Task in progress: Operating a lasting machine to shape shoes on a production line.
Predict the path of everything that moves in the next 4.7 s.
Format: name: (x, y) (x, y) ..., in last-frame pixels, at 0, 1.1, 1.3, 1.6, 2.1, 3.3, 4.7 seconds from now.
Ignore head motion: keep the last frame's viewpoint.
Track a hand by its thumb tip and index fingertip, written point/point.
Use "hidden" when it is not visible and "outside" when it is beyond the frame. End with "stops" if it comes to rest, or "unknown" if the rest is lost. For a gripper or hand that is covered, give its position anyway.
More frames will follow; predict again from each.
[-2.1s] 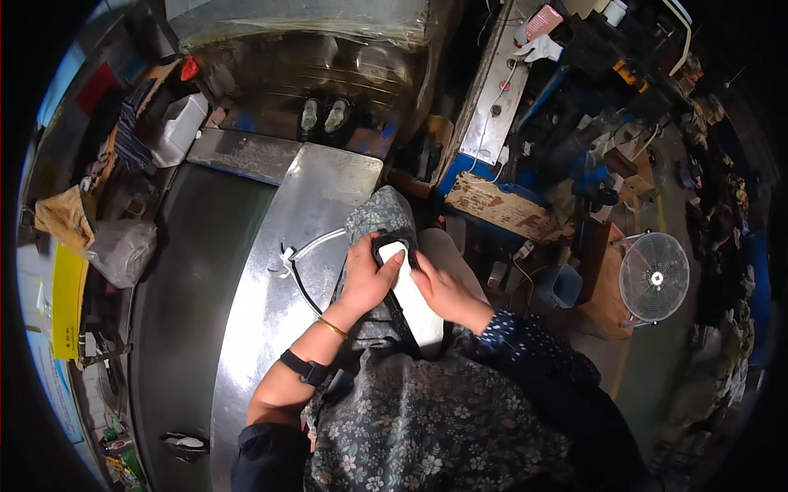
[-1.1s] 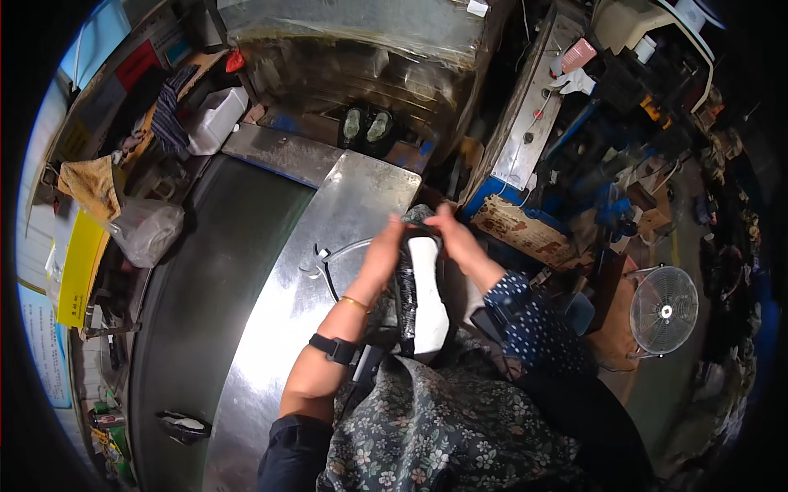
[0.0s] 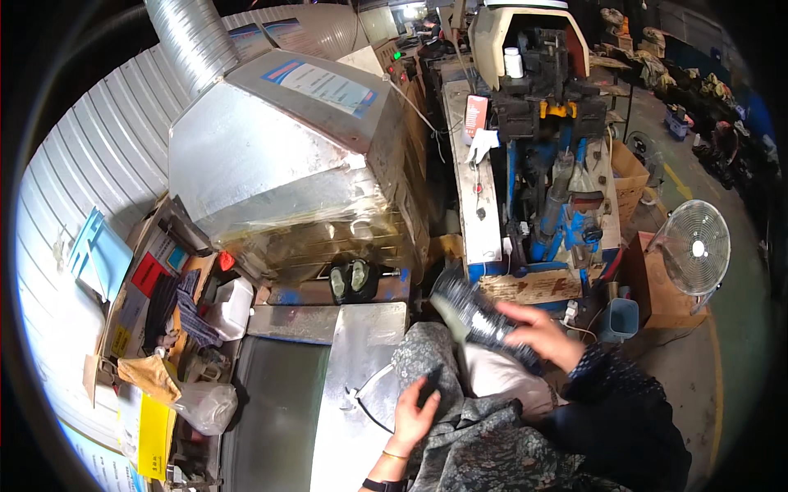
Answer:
black shoe on last with white insole: (485, 325) (580, 146) (577, 154) (578, 150) (568, 139) (564, 118) (565, 115)
left hand: (437, 396)/(424, 380) (447, 400)/(444, 392) stops
right hand: (509, 340)/(499, 306) (580, 160)/(581, 138) (572, 167)/(572, 148) (570, 184)/(576, 153) (562, 166)/(566, 139) (560, 145)/(564, 119) (559, 132)/(563, 110)

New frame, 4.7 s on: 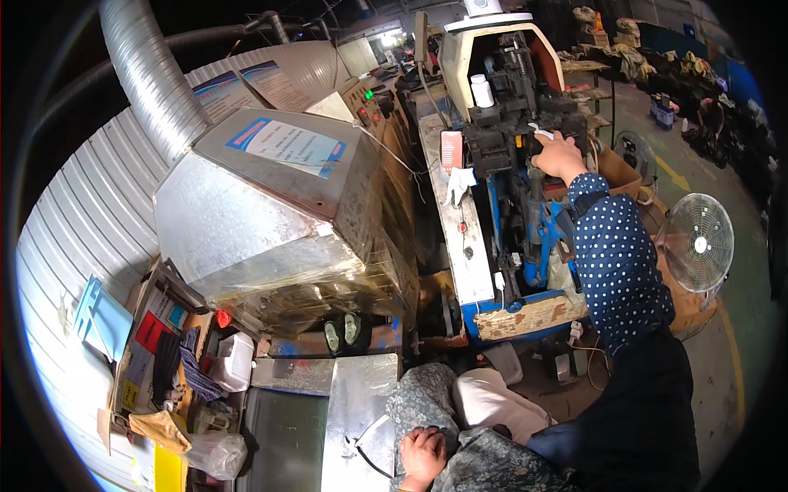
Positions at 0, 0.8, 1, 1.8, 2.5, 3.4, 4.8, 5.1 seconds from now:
black shoe on last with white insole: (544, 140) (561, 178) (548, 198) (438, 451) (440, 452) (335, 384) (297, 342) (305, 343)
left hand: (443, 443)/(441, 438) (445, 442)/(442, 435) (441, 441)/(439, 435) (447, 442)/(433, 428) (384, 439)/(371, 427) (350, 403)/(349, 396) (322, 335)/(310, 325) (327, 356)/(298, 343)
right hand: (539, 161)/(541, 135) (564, 214)/(566, 172) (558, 245)/(560, 208) (444, 441)/(423, 421) (473, 454)/(460, 433) (395, 428)/(393, 425) stops

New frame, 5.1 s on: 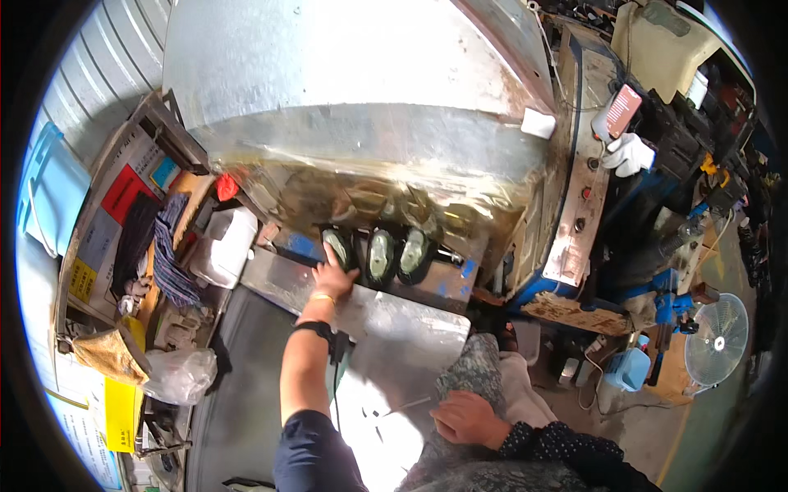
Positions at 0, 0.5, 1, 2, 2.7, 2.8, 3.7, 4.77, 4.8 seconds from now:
black shoe on last with white insole: outside outside outside outside outside (255, 485) outside outside outside
black shoe on green last: (380, 258) (382, 241) (377, 232) stops
black shoe on green last: (414, 256) (414, 256) (420, 242) (408, 239) stops
left hand: (358, 273)/(325, 244) (392, 254)/(394, 231) (447, 259)/(436, 231) (312, 451)/(298, 442) (296, 476)/(265, 474) (262, 467)/(243, 471) (402, 491)/(366, 450) (482, 432)/(474, 404) (481, 428)/(473, 400)
right hand: (441, 423)/(437, 417) (438, 422)/(435, 415) (435, 424)/(432, 415) (437, 417)/(438, 414) (444, 421)/(441, 417) (445, 420)/(441, 416) (430, 454)/(437, 411) (496, 435)/(496, 431) (498, 433)/(496, 428)

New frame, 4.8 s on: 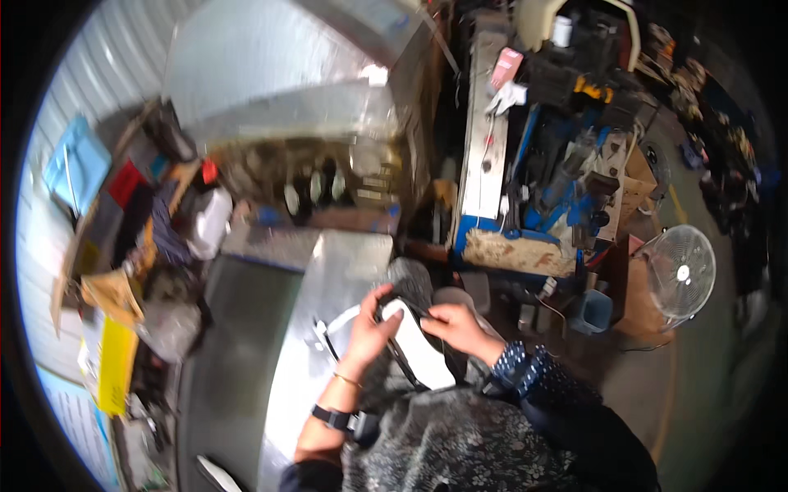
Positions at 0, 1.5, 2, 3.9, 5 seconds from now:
black shoe on last with white insole: (416, 346) (407, 349) (368, 363) (613, 126) (623, 129)
left hand: (402, 313)/(392, 290) (369, 283)/(380, 309) (333, 315)/(352, 311) unknown
right hand: (424, 324)/(424, 325) (408, 271)/(402, 284) (385, 356)/(384, 329) (592, 144)/(600, 128) (602, 144)/(610, 129)

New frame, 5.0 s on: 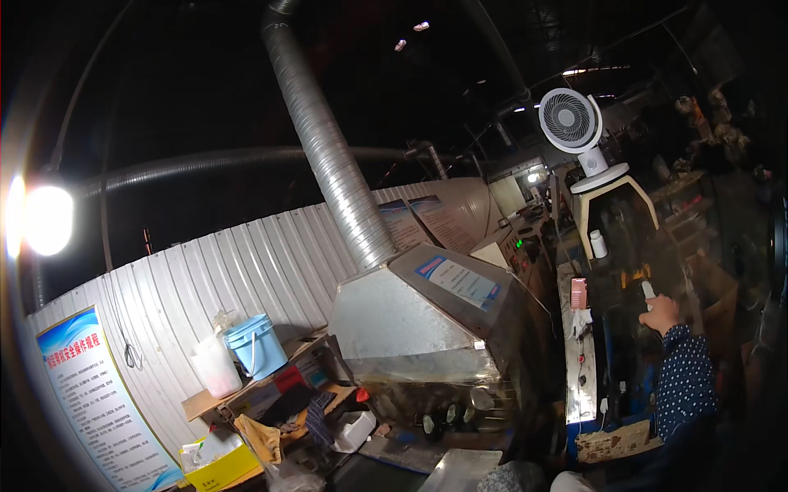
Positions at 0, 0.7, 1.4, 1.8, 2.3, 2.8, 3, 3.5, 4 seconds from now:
right hand: (645, 320)/(650, 302) (636, 343)/(643, 313) (634, 327)/(638, 302) (638, 311)/(643, 289) (569, 482)/(568, 478) outside (522, 480)/(521, 476) outside/(486, 482) outside

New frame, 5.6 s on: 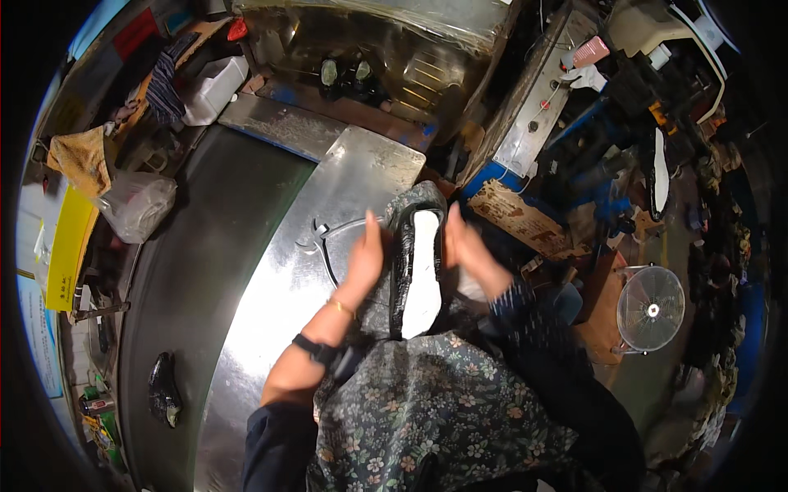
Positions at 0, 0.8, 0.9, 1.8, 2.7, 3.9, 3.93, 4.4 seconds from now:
black shoe on last with white insole: (659, 172) (659, 172) (659, 172) (401, 226) (408, 113) stops
black shoe on last with white insole: (419, 271) (395, 253) (362, 245) (319, 262) (306, 253) (667, 162) (668, 163) (667, 148)
left hand: (385, 218)/(392, 237) (382, 283)/(371, 256) (351, 275)/(327, 242) (361, 198)/(397, 192) (306, 237)/(292, 227) (422, 299)/(421, 281) (423, 299)/(422, 282) (421, 296)/(419, 276)
right hand: (444, 215)/(434, 235) (431, 165)/(422, 169) (495, 158)/(488, 156) (472, 279)/(495, 210) (355, 197)/(359, 168) (638, 179)/(655, 161) (639, 180)/(656, 162) (643, 163)/(658, 147)

